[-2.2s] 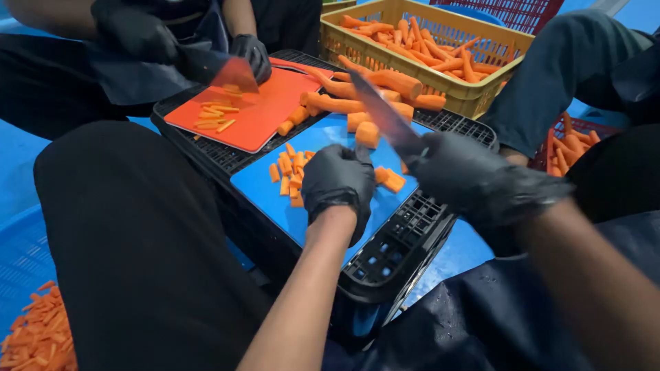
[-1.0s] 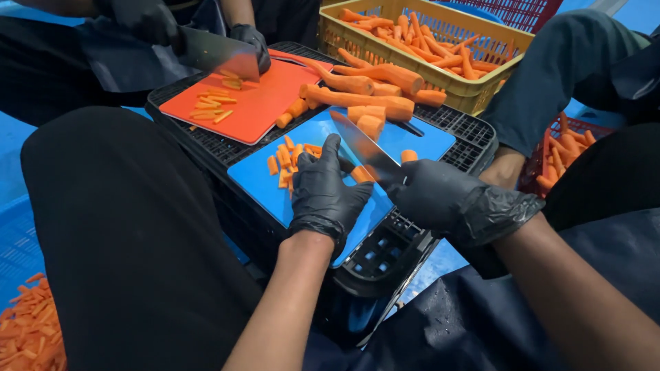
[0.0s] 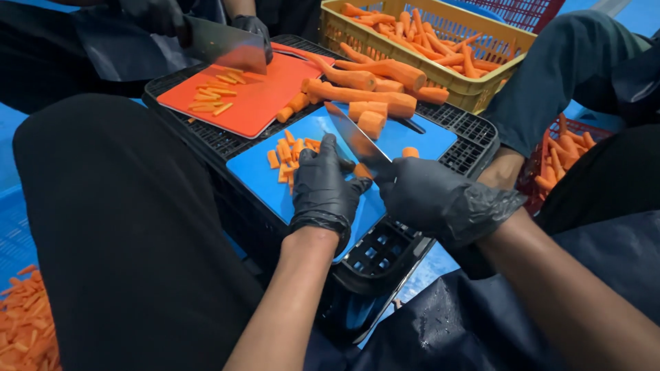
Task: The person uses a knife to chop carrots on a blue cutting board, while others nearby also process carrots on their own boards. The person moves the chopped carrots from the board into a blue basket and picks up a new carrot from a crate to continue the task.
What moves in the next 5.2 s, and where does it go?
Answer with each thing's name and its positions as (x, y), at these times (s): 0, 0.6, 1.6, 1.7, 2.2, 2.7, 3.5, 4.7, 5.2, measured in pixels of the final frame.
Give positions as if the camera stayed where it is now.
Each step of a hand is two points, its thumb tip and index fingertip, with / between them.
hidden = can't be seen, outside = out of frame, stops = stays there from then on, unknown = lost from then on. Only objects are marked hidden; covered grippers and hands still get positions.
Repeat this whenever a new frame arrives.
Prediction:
chef's knife with black handle: (377, 163) (372, 163) (378, 147) (393, 146) (429, 149) (390, 156) (380, 158) (446, 129) (390, 155)
small carrot slab: (362, 172) (357, 171) (344, 131) (333, 142) hidden hidden hidden hidden hidden
flat carrot slab: (391, 175) (391, 175) (391, 175) (391, 175) (395, 171) (372, 169) (374, 170) (333, 164) hidden
small carrot slab: (410, 154) (410, 154) (410, 154) (410, 154) (410, 154) (410, 154) (410, 154) hidden (367, 165)
left hand: (365, 185)/(340, 146) (361, 185)/(325, 136) (327, 113)/(347, 114) (325, 116)/(339, 116) (405, 181)/(386, 153) (379, 184)/(350, 135) (380, 183)/(345, 137) (412, 154)/(425, 134) (379, 179)/(359, 138)
right hand: (380, 182)/(394, 192) (373, 181)/(386, 190) (380, 145)/(386, 159) (394, 143)/(400, 159) (426, 152)/(425, 159) (392, 174)/(405, 179) (386, 181)/(401, 188) (434, 141)/(439, 142) (390, 172)/(403, 173)

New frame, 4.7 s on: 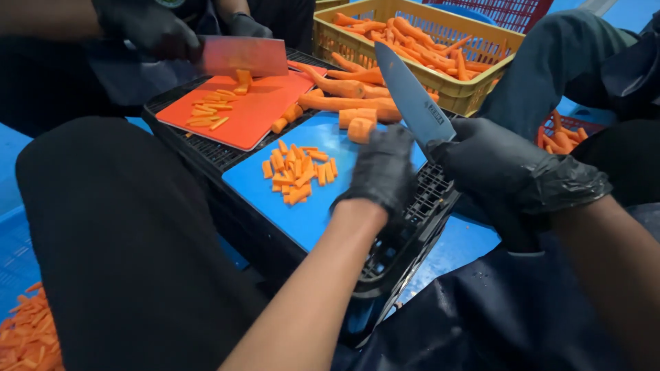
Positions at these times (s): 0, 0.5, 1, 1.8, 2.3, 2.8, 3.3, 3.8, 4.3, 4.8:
chef's knife with black handle: (435, 134) (381, 162) (375, 168) (367, 169) (365, 169) (397, 155) (374, 163) (395, 169) (419, 158) (418, 159)
thick carrot chunk: (361, 130) (361, 130) (361, 130) (361, 130) (361, 130) (361, 130) (361, 130) (361, 130) (377, 124) (376, 152)
left hand: (403, 160)/(415, 139) (372, 185)/(351, 146) (361, 181)/(333, 145) (352, 183)/(296, 129) (362, 186)/(293, 131) (380, 170)/(354, 147) (339, 118)/(355, 121) (368, 182)/(360, 172) (385, 131)/(356, 107) (383, 166)/(370, 149)
right hand: (423, 146)/(429, 147) (382, 178)/(396, 178) (376, 185)/(393, 190) (366, 183)/(385, 196) (375, 196)/(361, 190) (396, 156)/(395, 165) (381, 161)/(386, 179) (396, 168)/(396, 183) (416, 167)/(413, 172) (414, 166)/(414, 164)

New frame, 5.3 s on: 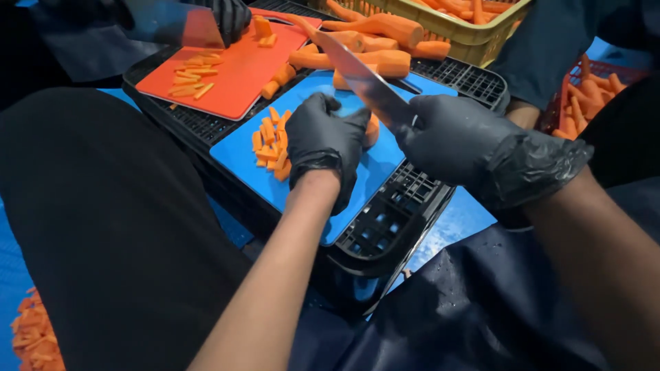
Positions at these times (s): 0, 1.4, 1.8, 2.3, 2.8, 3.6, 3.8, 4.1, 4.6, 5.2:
chef's knife with black handle: (394, 111) (378, 113) (372, 118) (374, 106) (366, 116) (364, 116) (361, 116) (358, 115) (373, 114) (419, 117)
thick carrot chunk: (369, 130) (365, 135) (366, 138) (359, 135) (364, 139) (355, 138) (355, 141) (356, 142) (360, 138) hidden
left hand: (367, 108)/(336, 108) (355, 121)/(343, 132) (365, 120)/(345, 135) (351, 116)/(342, 132) (367, 122)/(341, 138) (351, 128)/(346, 141) (352, 133)/(332, 140) (347, 126)/(318, 137) (354, 125)/(338, 137) (372, 138)/(362, 109)
right hand: (400, 132)/(412, 128) (384, 135)/(399, 133) (391, 166)/(398, 166) (379, 130)/(400, 133) (382, 155)/(388, 157) (372, 148)/(353, 139) (372, 151)/(362, 145) (371, 155)/(370, 151) (392, 145)/(381, 132) (408, 123)/(419, 137)

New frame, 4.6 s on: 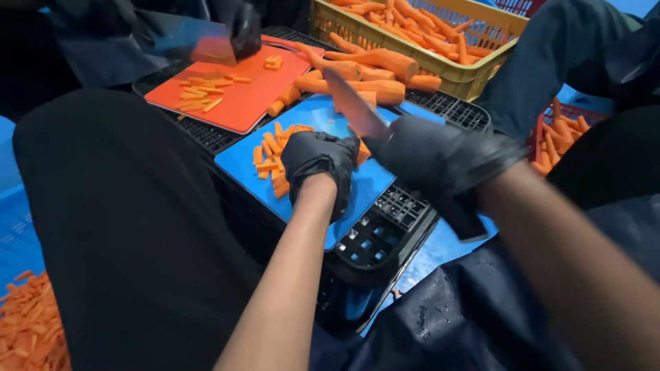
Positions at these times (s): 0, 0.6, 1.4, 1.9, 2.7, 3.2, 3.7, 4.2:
chef's knife with black handle: (373, 132) (417, 136) (387, 159) (386, 164) (376, 156) (369, 158) stops
rounded carrot slice: hidden (368, 144) (351, 164) (355, 165) (359, 163) (355, 163) stops
left hand: (356, 141)/(340, 151) (372, 153)/(363, 127) (357, 179)/(338, 132) (363, 171)/(339, 133) (362, 176)/(329, 133) (358, 175)/(324, 131) (355, 177)/(316, 128) (350, 175)/(317, 128)
right hand: (390, 160)/(379, 148) (407, 141)/(416, 155) (402, 189)/(403, 182) (389, 188)/(404, 189) (373, 188)/(383, 192) (380, 207)/(383, 193) (376, 185)/(391, 187) (370, 168)/(390, 185)

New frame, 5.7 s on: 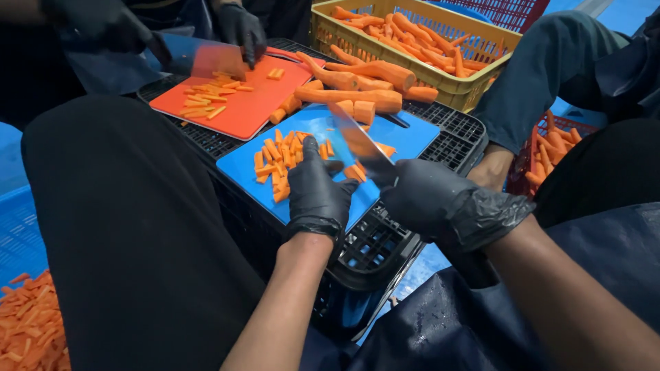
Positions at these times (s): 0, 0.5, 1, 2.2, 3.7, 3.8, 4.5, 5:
chef's knife with black handle: (379, 168) (365, 175) (381, 158) (446, 160) (386, 161) (381, 159) (374, 156) (373, 163)
rectangular carrot slice: hidden hidden hidden (381, 134) (364, 172) (363, 172) (366, 169) (358, 172)
left hand: (357, 183)/(310, 137) (358, 183)/(315, 140) (324, 159)/(307, 124) (374, 145)/(364, 127) (370, 188)/(333, 148) (373, 186)/(332, 145) (371, 184)/(334, 142) (364, 184)/(325, 140)
right hand: (386, 195)/(399, 199) (379, 212)/(364, 183) (387, 179)/(391, 182) (444, 168)/(452, 179) (391, 174)/(402, 179) (387, 176)/(390, 174) (387, 187)/(397, 189) (372, 175)/(384, 181)

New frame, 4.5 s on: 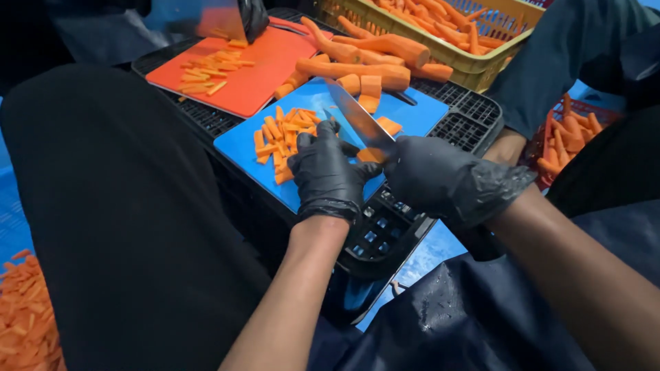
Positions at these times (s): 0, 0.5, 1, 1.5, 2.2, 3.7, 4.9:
chef's knife with black handle: (378, 141) (378, 149) (367, 151) (370, 148) (388, 120) (396, 137) (377, 144)
rectangular carrot slice: (370, 156) (362, 159) (362, 162) (357, 162) (367, 161) hidden hidden
flat carrot slice: (389, 126) (389, 126) (389, 126) (389, 126) hidden (370, 152) (368, 155)
left hand: (375, 171)/(336, 126) (367, 171)/(326, 124) (370, 171)/(321, 124) (362, 170)/(314, 117) (336, 110)/(312, 89) (380, 161)/(352, 127) (369, 167)/(336, 136)
right hand: (391, 175)/(402, 176) (376, 161)/(389, 167) (384, 188)/(386, 191) (379, 172)/(389, 177) (382, 120)/(393, 137) (401, 151)/(417, 156) (387, 155)/(399, 157)

